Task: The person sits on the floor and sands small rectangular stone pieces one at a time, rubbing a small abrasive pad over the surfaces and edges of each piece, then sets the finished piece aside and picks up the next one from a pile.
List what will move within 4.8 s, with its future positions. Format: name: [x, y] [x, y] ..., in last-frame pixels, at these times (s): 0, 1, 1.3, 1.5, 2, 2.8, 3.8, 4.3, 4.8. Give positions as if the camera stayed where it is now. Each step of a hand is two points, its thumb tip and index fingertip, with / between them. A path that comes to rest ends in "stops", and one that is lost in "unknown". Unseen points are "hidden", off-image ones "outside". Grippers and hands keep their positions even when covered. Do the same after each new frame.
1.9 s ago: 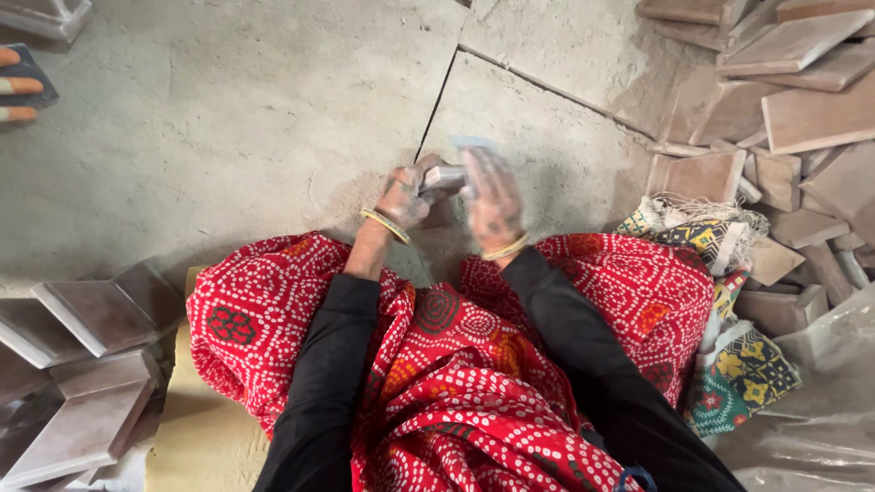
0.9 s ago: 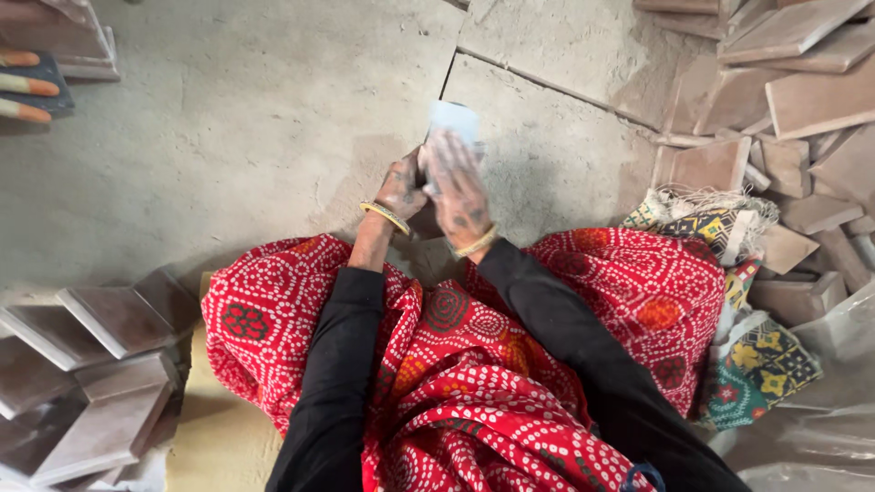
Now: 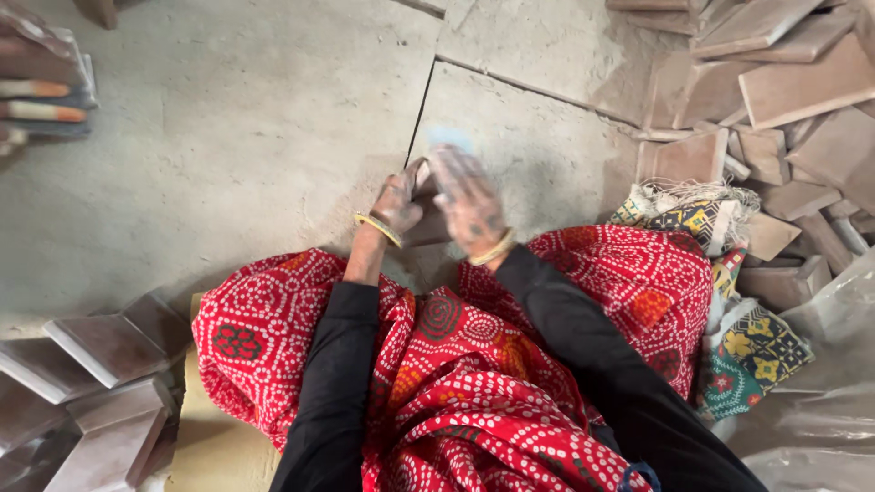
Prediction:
brown L-shaped stone piece: [427, 191] [428, 181] [429, 178] [426, 184] [420, 181] [427, 190] [425, 183] [440, 184] [427, 161]
light blue abrasive pad: [451, 150] [409, 155] [402, 141] [403, 184] [423, 172] [419, 167] [409, 183] [439, 200] [435, 172]
left hand: [422, 201]/[426, 160] [373, 155]/[408, 142] [377, 156]/[411, 150] [375, 154]/[405, 140] [372, 158]/[408, 145] [393, 162]/[403, 163] [366, 163]/[413, 161] [397, 142]/[421, 132] [373, 141]/[395, 139]
right hand: [442, 196]/[440, 154] [401, 218]/[398, 175] [397, 211]/[390, 164] [393, 220]/[386, 174] [415, 221]/[406, 183] [417, 212]/[417, 178] [408, 207]/[411, 168] [436, 234]/[440, 194] [441, 207]/[439, 165]

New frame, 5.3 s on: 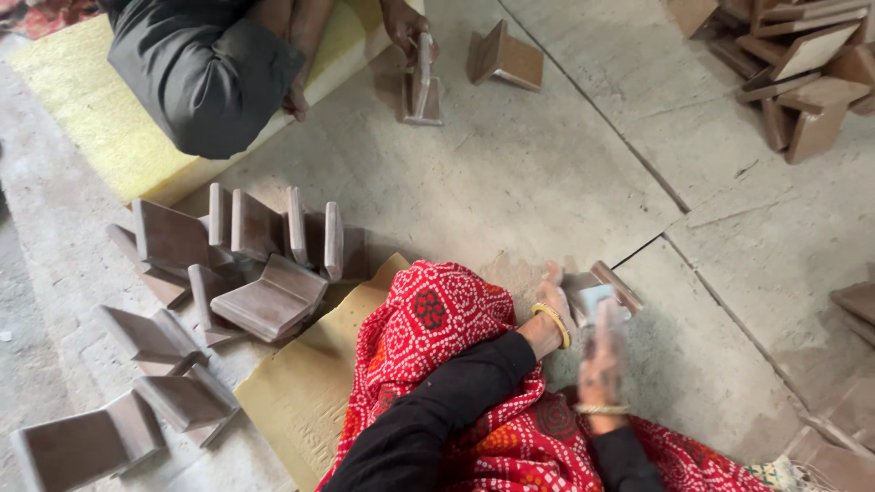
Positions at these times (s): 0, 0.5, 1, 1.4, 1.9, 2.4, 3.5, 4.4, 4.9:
brown L-shaped stone piece: [596, 291] [595, 293] [555, 288] [556, 286] [568, 290] [567, 288] [620, 292] [609, 314] [618, 321]
light blue abrasive pad: [599, 305] [618, 297] [599, 284] [579, 283] [552, 301] [605, 293] [697, 290] [847, 202] [614, 207]
left hand: [549, 260]/[577, 273] [575, 275]/[574, 275] [532, 271]/[550, 272] [520, 276]/[538, 275] [524, 277]/[545, 276] [542, 279]/[547, 282] [608, 288]/[600, 264] [592, 371]/[600, 340] [603, 380]/[610, 353]
right hand: [589, 331]/[601, 300] [610, 323]/[627, 292] [576, 334]/[592, 297] [564, 322]/[582, 287] [564, 331]/[583, 297] [584, 323]/[603, 300] [691, 309]/[682, 299] [849, 196]/[855, 188] [640, 218]/[619, 206]

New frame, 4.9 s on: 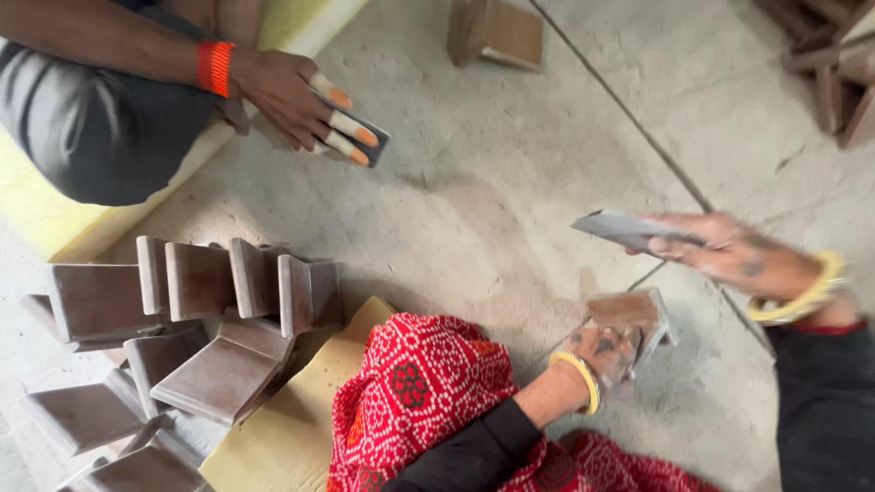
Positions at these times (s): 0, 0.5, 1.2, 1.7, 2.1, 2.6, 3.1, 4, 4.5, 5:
brown L-shaped stone piece: [629, 328] [634, 313] [595, 314] [624, 306] [629, 296] [623, 309] [598, 301] [597, 301] [598, 320] [641, 309]
light blue abrasive pad: [632, 231] [768, 223] outside [702, 237] [656, 324] [644, 319] [614, 339] [632, 325] [626, 326] [772, 306]
left hand: [611, 394]/[619, 362] [631, 369]/[633, 339] [578, 367]/[598, 338] [605, 363]/[614, 328] [625, 343]/[621, 313] [615, 358]/[629, 333] [574, 348]/[577, 326] [568, 349]/[577, 330] [575, 359]/[580, 333] [605, 351]/[604, 329]
right hand: [664, 248]/[637, 228] [822, 94]/[803, 79] outside [714, 252]/[711, 229] [661, 350]/[667, 329] [650, 354]/[658, 312] [623, 390]/[633, 343] [627, 374]/[645, 328] [624, 381]/[641, 329] [718, 351]/[760, 312]

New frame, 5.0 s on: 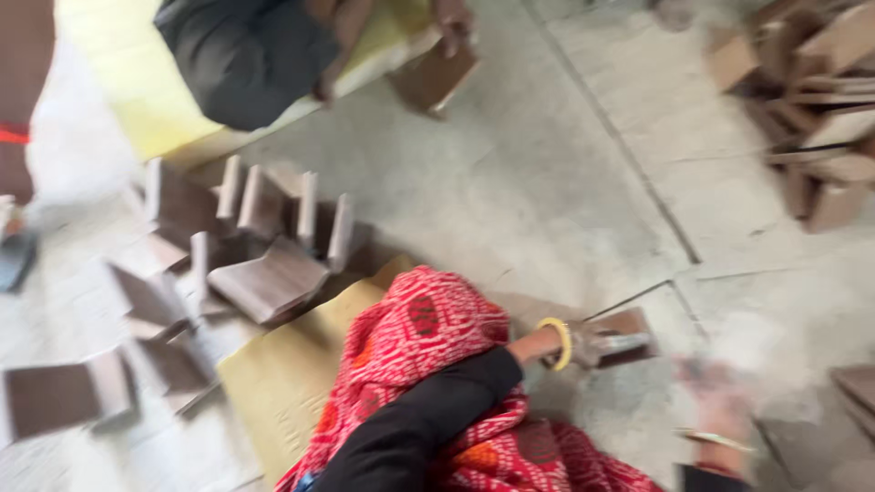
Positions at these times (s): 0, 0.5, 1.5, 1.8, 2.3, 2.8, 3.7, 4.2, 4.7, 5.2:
brown L-shaped stone piece: [619, 339] [625, 326] [591, 340] [585, 332] [584, 332] [586, 335] [596, 340] [572, 365] [590, 370] [556, 376]
light blue abrasive pad: [731, 348] [621, 328] [576, 340] [591, 330] [559, 333] [591, 329] [593, 343] [608, 374] [633, 376] [594, 367]
left hand: [582, 371]/[584, 355] [606, 355]/[598, 350] [560, 377]/[557, 375] [551, 366]/[560, 348] [554, 369]/[557, 364] [561, 372]/[557, 372] [558, 371]/[560, 349] [565, 369]/[576, 347] [595, 377]/[601, 358] [570, 384]/[579, 368]
right hand: [682, 386]/[721, 351] [622, 361]/[645, 321] [594, 387]/[607, 341] [591, 380]/[605, 334] [585, 366]/[596, 326] [597, 374]/[602, 328] [589, 393]/[615, 348] [603, 388]/[584, 399] [620, 392]/[619, 383] [610, 394]/[623, 360]

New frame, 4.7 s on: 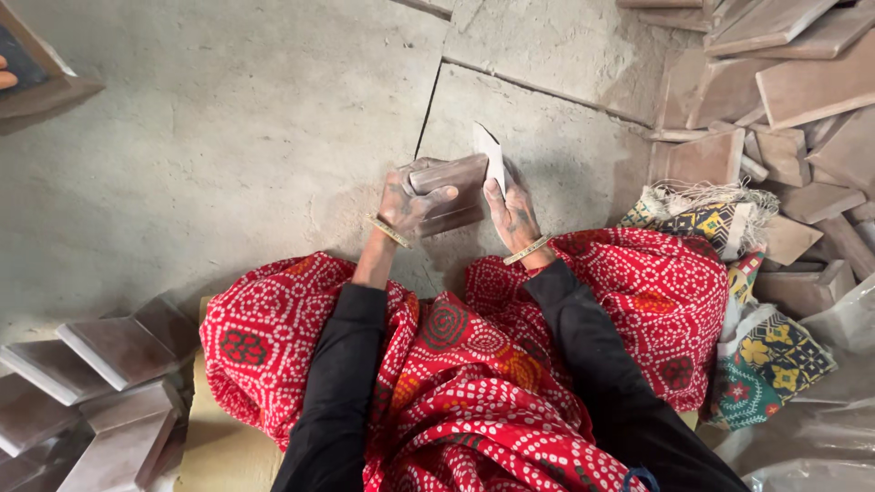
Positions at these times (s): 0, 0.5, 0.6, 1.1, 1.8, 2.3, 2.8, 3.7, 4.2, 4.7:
brown L-shaped stone piece: [450, 191] [444, 213] [446, 206] [452, 173] [466, 150] [471, 180] [452, 202] [459, 179] [446, 142] [437, 157]
light blue abrasive pad: [489, 156] [447, 187] [440, 185] [446, 159] [528, 139] [474, 166] [448, 190] [415, 172] [420, 129] [419, 126]
left hand: [456, 194]/[450, 171] [457, 210]/[454, 189] [461, 206]/[455, 180] [480, 185]/[480, 158] [477, 163]/[468, 141] [489, 181]/[484, 151] [473, 201]/[465, 181] [413, 139]/[449, 122] [398, 116]/[447, 115] [385, 138]/[429, 126]
right hand: [489, 179]/[488, 170] [478, 194]/[459, 160] [473, 192]/[453, 160] [477, 172]/[461, 135] [530, 156]/[528, 115] [495, 175]/[476, 141] [481, 204]/[462, 163] [423, 202]/[441, 146] [422, 160]/[425, 115] [421, 154]/[419, 144]

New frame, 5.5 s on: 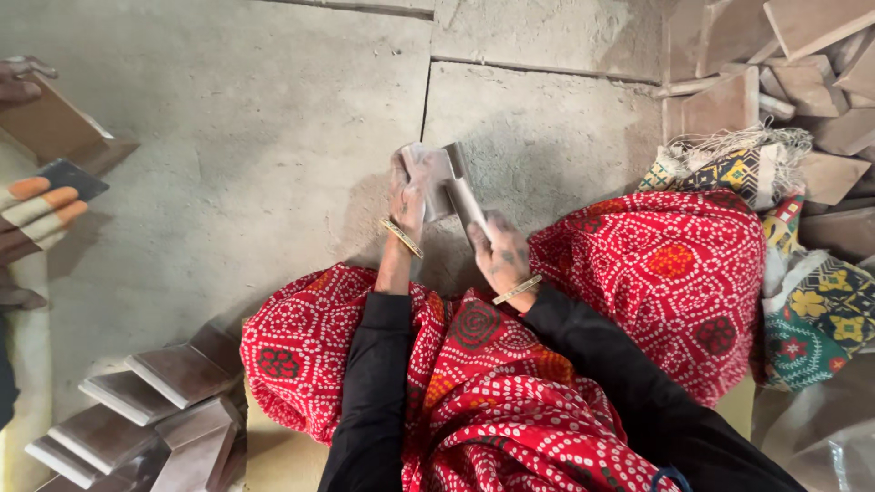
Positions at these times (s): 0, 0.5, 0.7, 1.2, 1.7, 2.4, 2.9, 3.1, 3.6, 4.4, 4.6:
brown L-shaped stone piece: [437, 180] [433, 181] [436, 180] [406, 194] [400, 204] [417, 182] [430, 181] [426, 185] [415, 194] [415, 178] [429, 176]
light blue abrasive pad: [468, 208] [449, 147] [484, 220] [450, 183] [436, 191] [474, 245] [470, 182] [462, 174] [446, 180] [433, 143] [474, 217]
left hand: [421, 164]/[416, 150] [430, 169]/[417, 155] [417, 178]/[408, 149] [400, 168]/[360, 175] [401, 173]/[364, 179] [368, 150]/[372, 165] [425, 157]/[405, 158] [428, 162]/[405, 161] [415, 171]/[389, 168] [417, 155]/[405, 152] [414, 154]/[391, 148]
right hand: [472, 225]/[480, 214] [461, 187]/[464, 145] [491, 233]/[497, 218] [453, 189]/[468, 185] [441, 187]/[446, 180] [481, 233]/[483, 235] [471, 184]/[490, 175] [463, 161]/[479, 160] [451, 165]/[451, 158] [440, 124]/[437, 122] [469, 202]/[470, 206]

